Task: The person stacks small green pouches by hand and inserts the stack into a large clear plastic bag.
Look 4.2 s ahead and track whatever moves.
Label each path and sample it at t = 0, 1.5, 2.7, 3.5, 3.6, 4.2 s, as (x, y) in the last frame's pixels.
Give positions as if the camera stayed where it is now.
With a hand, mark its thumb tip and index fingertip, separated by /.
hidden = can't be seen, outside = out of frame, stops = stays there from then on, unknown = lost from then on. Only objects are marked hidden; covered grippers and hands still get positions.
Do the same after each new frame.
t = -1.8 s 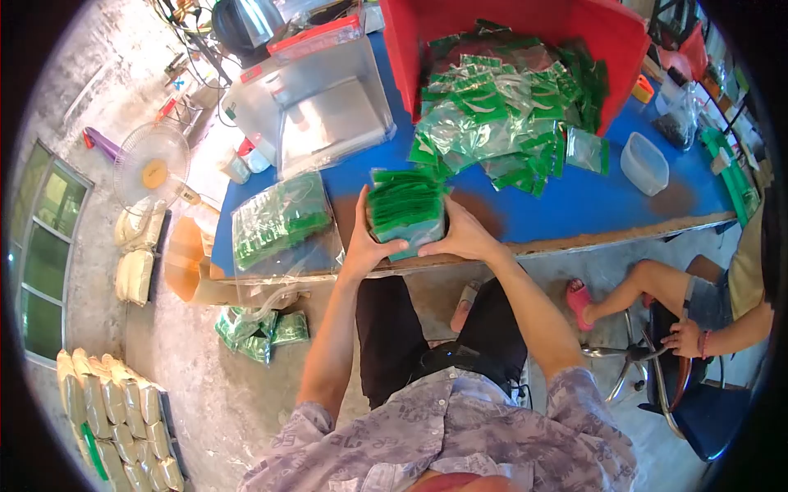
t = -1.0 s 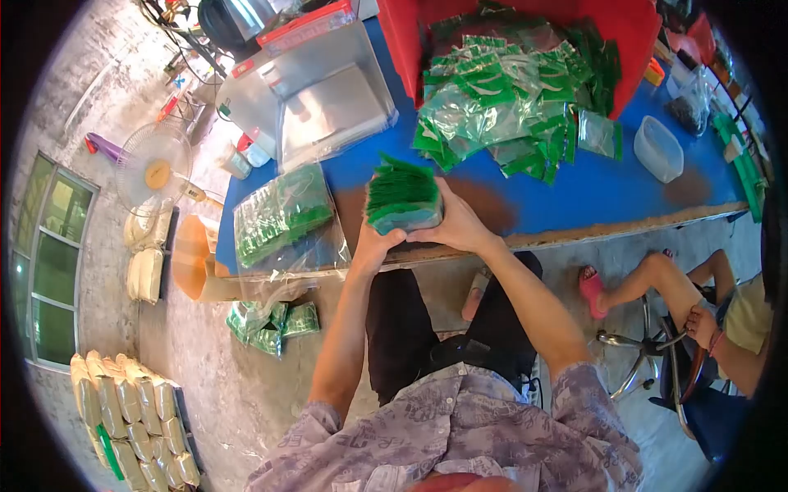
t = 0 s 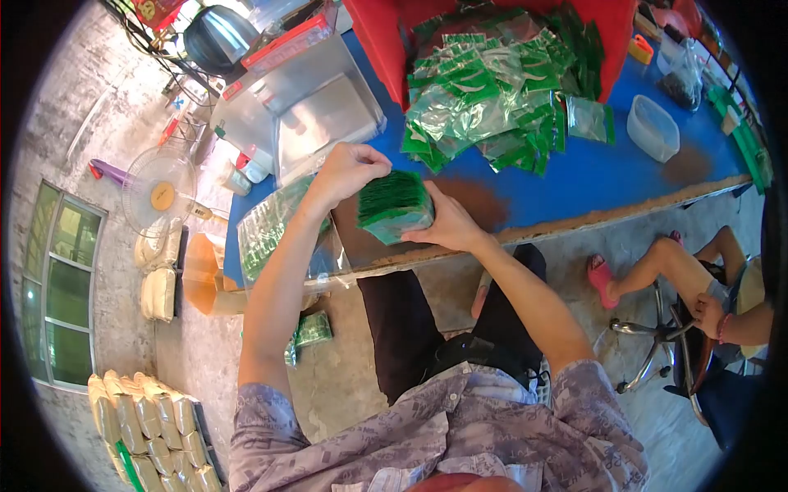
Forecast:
left hand: (383, 170)/(386, 168) (413, 241)/(391, 196) (329, 220)/(342, 197) (358, 193)/(369, 190) (355, 192)/(367, 187) (288, 294)/(267, 266)
right hand: (406, 237)/(414, 189) (415, 244)/(411, 193) (416, 256)/(452, 163) (413, 251)/(422, 182) (414, 251)/(419, 185) (423, 215)/(458, 158)

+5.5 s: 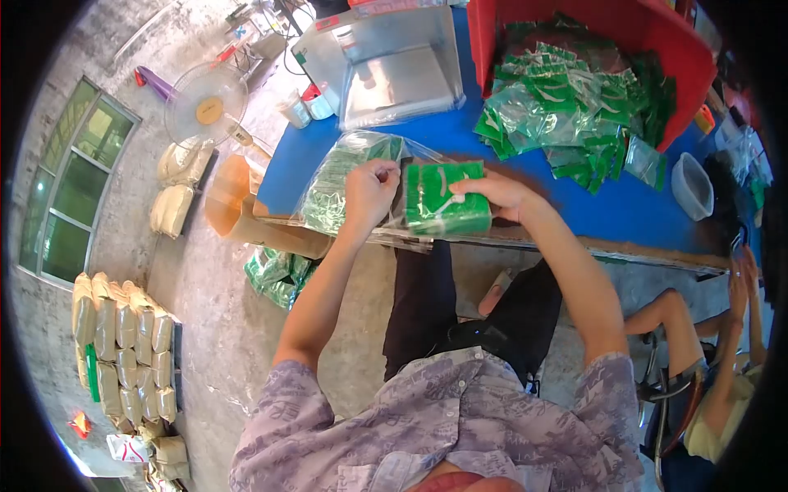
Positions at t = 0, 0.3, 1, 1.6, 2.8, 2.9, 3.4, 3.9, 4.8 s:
stack of small green pouches: (446, 198) (440, 199) (389, 168) (385, 169) hidden hidden hidden hidden hidden
large clear plastic bag with green pouches: (348, 184) (346, 182) (367, 192) (391, 194) (430, 185) (431, 186) (429, 182) (434, 184) (423, 196)
left hand: (396, 170)/(394, 167) (403, 172)/(403, 167) (437, 177)/(433, 170) (322, 154)/(347, 150) (363, 202)/(368, 173) (370, 200)/(374, 174) (369, 203)/(372, 178) (399, 202)/(388, 160) (386, 266)/(344, 234)
right hand: (452, 189)/(444, 182) (436, 189)/(431, 186) (397, 179)/(389, 160) (390, 149)/(408, 157) (434, 204)/(456, 175) (435, 203)/(455, 173) (444, 201)/(466, 177) (453, 191)/(459, 180) (401, 262)/(392, 244)

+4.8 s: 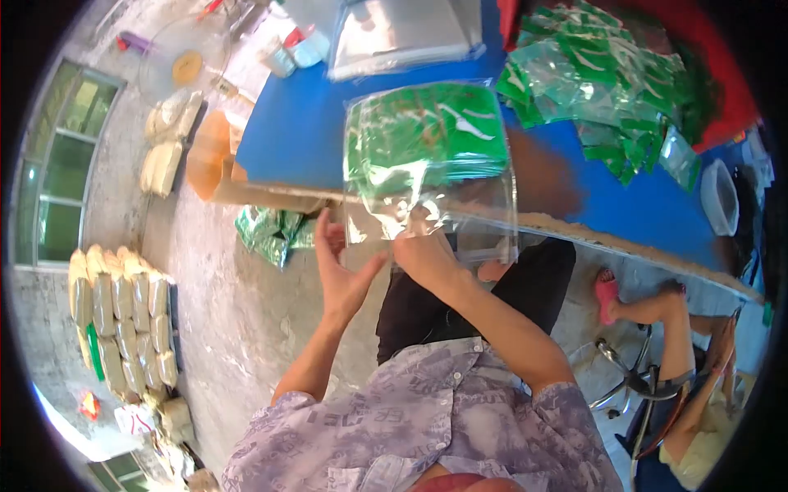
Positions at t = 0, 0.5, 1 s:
large clear plastic bag with green pouches: (427, 160) (415, 168) (414, 169)
left hand: (380, 252)/(329, 213) (354, 266)/(357, 263) (338, 139)/(329, 129)
right hand: (399, 243)/(388, 222) (361, 263)/(359, 256) (357, 274)/(361, 270)

